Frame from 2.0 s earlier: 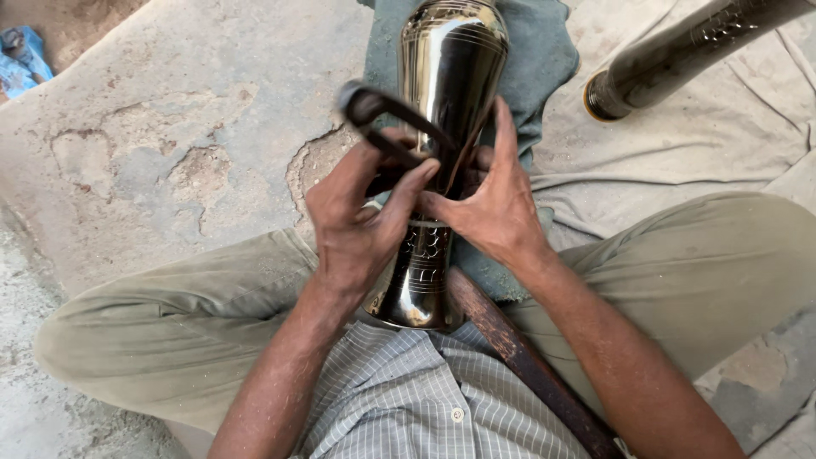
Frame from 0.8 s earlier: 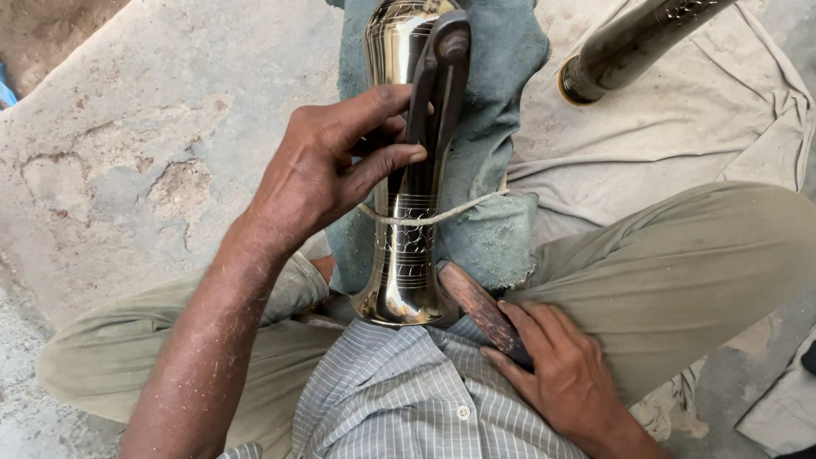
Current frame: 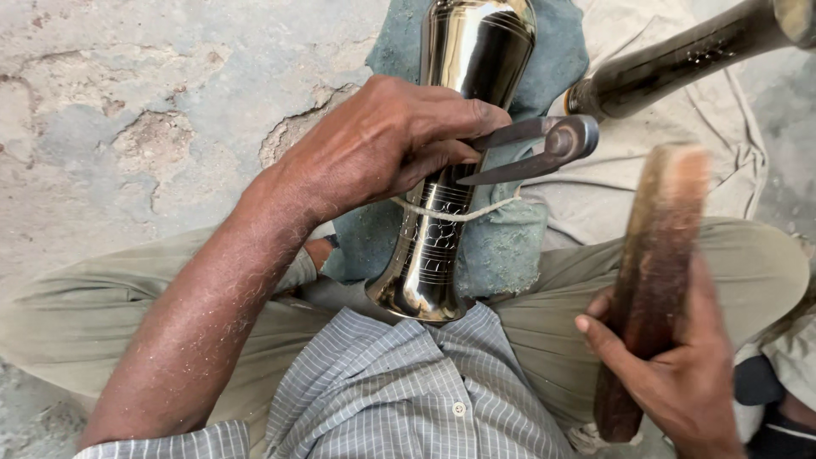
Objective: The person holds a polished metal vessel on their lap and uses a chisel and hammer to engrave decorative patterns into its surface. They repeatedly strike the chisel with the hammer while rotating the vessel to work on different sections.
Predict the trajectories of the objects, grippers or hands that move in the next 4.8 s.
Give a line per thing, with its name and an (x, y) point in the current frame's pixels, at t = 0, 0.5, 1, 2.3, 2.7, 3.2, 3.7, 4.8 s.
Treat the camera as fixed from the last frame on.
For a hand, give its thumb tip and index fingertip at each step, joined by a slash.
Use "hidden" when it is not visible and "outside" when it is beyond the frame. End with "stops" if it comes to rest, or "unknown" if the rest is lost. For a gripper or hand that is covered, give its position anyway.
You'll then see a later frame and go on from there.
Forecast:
polished engraved metal vase: (455, 134) (455, 134) (455, 134) (455, 134) (455, 134) (455, 134) (458, 125) (507, 108)
dark metal divider compass: (529, 149) (554, 94) (532, 122) (480, 134) (477, 128) (525, 75) (634, 199) (673, 138)
wooden mallet stick: (650, 293) outside (653, 301) (518, 354) stops
left hand: (472, 160)/(503, 121) (489, 152)/(509, 104) (476, 157)/(500, 120) (475, 167)/(464, 154) (459, 168)/(442, 112) (475, 109)/(475, 62) (459, 341)/(460, 294) (520, 314)/(499, 306)
right hand: (592, 328)/(648, 254) (704, 232)/(753, 181) (600, 317)/(679, 204) (510, 188)/(512, 159) (510, 138)/(454, 119) (464, 83)/outside (646, 154)/(647, 104) (717, 132)/(741, 105)

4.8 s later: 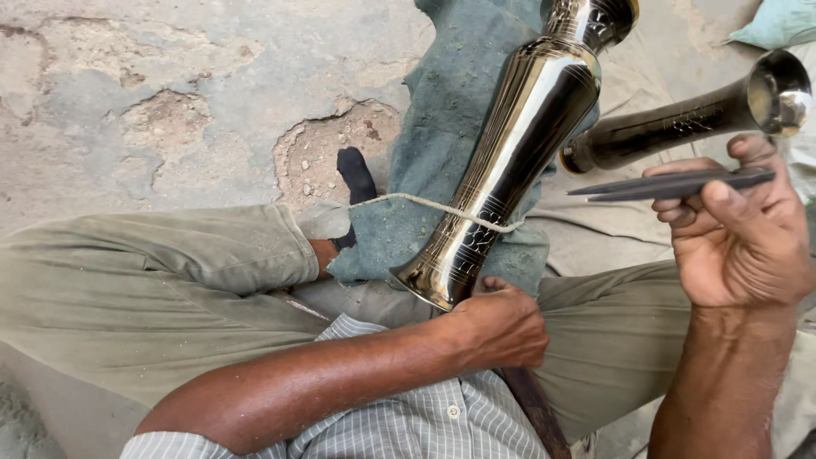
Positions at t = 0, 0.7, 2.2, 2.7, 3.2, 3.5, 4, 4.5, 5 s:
dark metal divider compass: (673, 186) (702, 183) (558, 143) (574, 187) (581, 147) (597, 137) (586, 149) (591, 149) (587, 174)
left hand: (511, 336)/(491, 326) (441, 300)/(458, 298) (499, 174)/(510, 155) (522, 172)/(520, 176) (532, 99)/(546, 115) (465, 95)/(472, 88) (530, 155)/(527, 139) (532, 170)/(554, 144) (523, 173)/(548, 164)
right hand: (712, 185)/(732, 166) (744, 183)/(757, 182) (566, 155)/(588, 119) (582, 212)/(584, 177) (581, 123)/(618, 140) (607, 96)/(638, 125) (597, 131)/(615, 119) (615, 159)/(637, 85) (595, 188)/(672, 110)

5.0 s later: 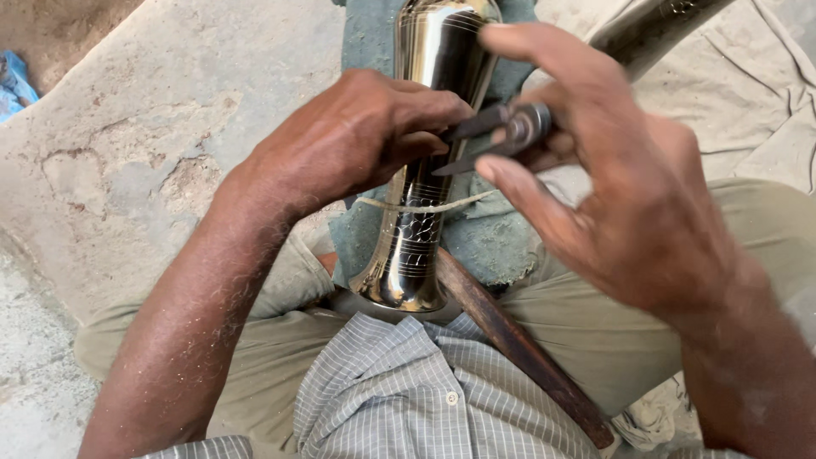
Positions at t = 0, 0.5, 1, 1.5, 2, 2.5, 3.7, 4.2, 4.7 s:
polished engraved metal vase: (427, 134) (427, 134) (427, 134) (427, 134) (427, 134) (427, 134) (427, 134) (417, 128) (444, 109)
dark metal divider compass: (495, 135) (499, 102) (514, 99) (530, 113) (556, 178) (434, 167) (536, 116) hidden hidden
wooden mallet stick: (523, 349) (602, 341) (748, 159) (572, 337) (492, 329) stops
left hand: (448, 148)/(471, 130) (455, 142)/(469, 115) (460, 140)/(471, 103) (464, 135)/(482, 110) (487, 142)/(498, 142) (464, 153)/(443, 150) (485, 112)/(503, 85) (493, 305)/(508, 288) (464, 284)/(474, 279)
right hand: (490, 153)/(514, 49) (576, 340)/(591, 280) (691, 242)/(739, 98) (571, 343)/(597, 248) (544, 193)/(573, 150) (468, 135)/(478, 133) (470, 107)/(502, 48) unknown

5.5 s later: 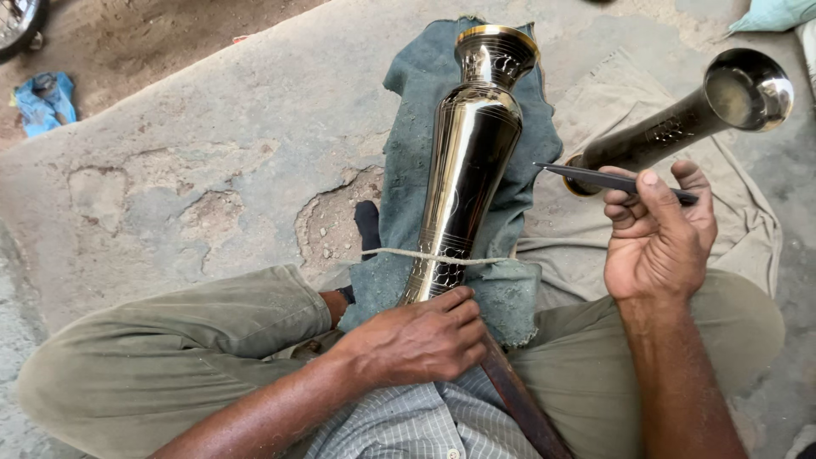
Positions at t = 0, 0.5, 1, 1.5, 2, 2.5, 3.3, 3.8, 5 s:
dark metal divider compass: (615, 182) (626, 183) (479, 115) (442, 131) (478, 90) (561, 144) (568, 112) (557, 85) (557, 94)
wooden mallet stick: (523, 408) (523, 408) (523, 408) (523, 408) (523, 408) (523, 408) (509, 381) (735, 222) (518, 370)
left hand: (452, 344)/(460, 337) (480, 358)/(481, 349) (486, 162)/(481, 138) (476, 170)/(462, 163) (484, 150)/(485, 132) (504, 141)/(499, 144) (507, 145)/(521, 118) (505, 138)/(511, 105) (504, 144)/(517, 111)
right hand: (654, 177)/(678, 168) (645, 166)/(694, 148) (462, 115)/(469, 57) (440, 155)/(416, 94) (471, 107)/(475, 54) (540, 132)/(553, 117) (491, 397)/(507, 326) (688, 292)/(780, 166) (598, 111)/(635, 29)

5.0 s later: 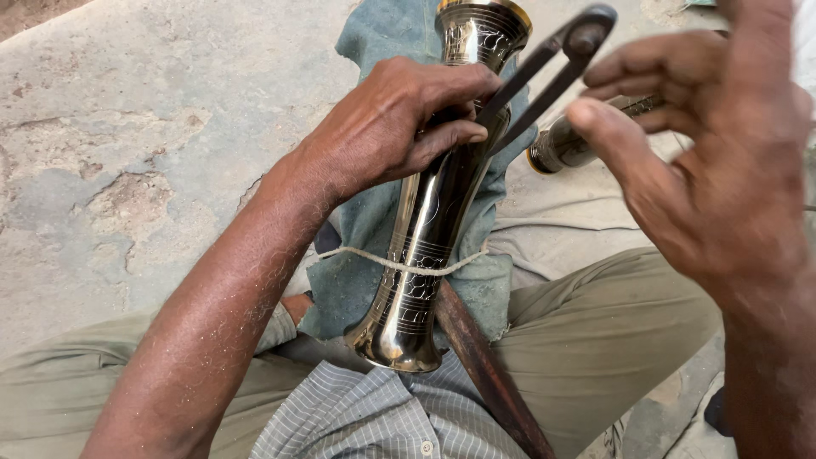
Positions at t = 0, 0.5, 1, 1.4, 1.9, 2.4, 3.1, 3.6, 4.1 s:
dark metal divider compass: (546, 79) (494, 58) (521, 59) (544, 65) (580, 135) (528, 72) (493, 108) (557, 81) (641, 162)
left hand: (484, 134)/(498, 96) (469, 138)/(478, 86) (476, 146)/(489, 102) (481, 142)/(493, 97) (496, 136)/(505, 138) (486, 137)/(487, 116) (460, 153)/(444, 106) (487, 105)/(498, 66) (455, 382)/(457, 367)
right hand: (599, 109)/(655, 12) (495, 93)/outside (522, 87)/outside (544, 90)/outside (564, 123)/(593, 78) (548, 89)/(558, 55) (517, 127)/(460, 103) (514, 97)/(538, 56) (638, 156)/(688, 165)

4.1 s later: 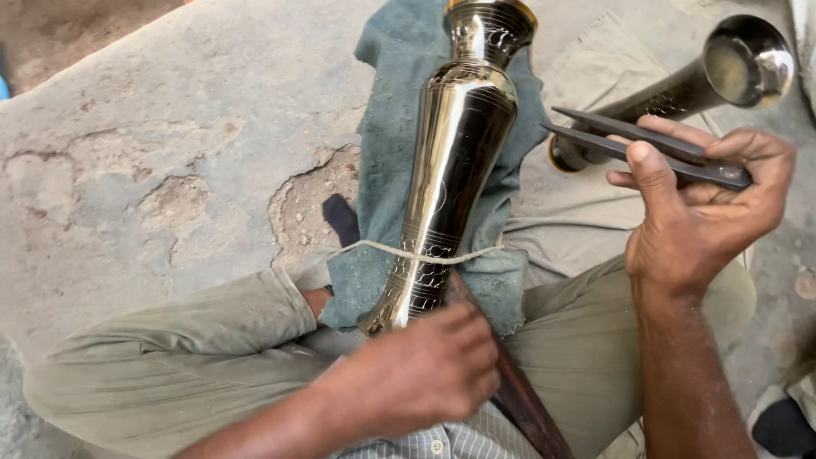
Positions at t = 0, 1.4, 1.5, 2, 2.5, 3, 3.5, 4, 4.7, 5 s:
dark metal divider compass: (650, 148) (590, 126) (541, 98) (434, 132) (447, 110) (546, 122) (527, 110) (529, 126) (548, 159) (578, 120)
wooden mallet stick: (516, 389) (516, 389) (516, 389) (516, 389) (516, 389) (507, 368) (680, 179) (657, 174) (531, 361) (531, 361)
left hand: (466, 369)/(468, 355) (461, 200)/(465, 163) (464, 158)/(463, 113) (462, 155)/(450, 129) (461, 143)/(458, 114) (472, 138)/(498, 112) (479, 138)/(494, 104) (480, 143)/(502, 120) (493, 127)/(499, 142) (494, 130)/(502, 130)
right hand: (647, 142)/(699, 149) (609, 120)/(646, 76) (554, 101)/(577, 46) (470, 122)/(410, 77) (473, 106)/(440, 48) (497, 392)/(509, 321) (637, 258)/(655, 236) (619, 271)/(681, 226) (545, 171)/(580, 119) (558, 126)/(582, 91)

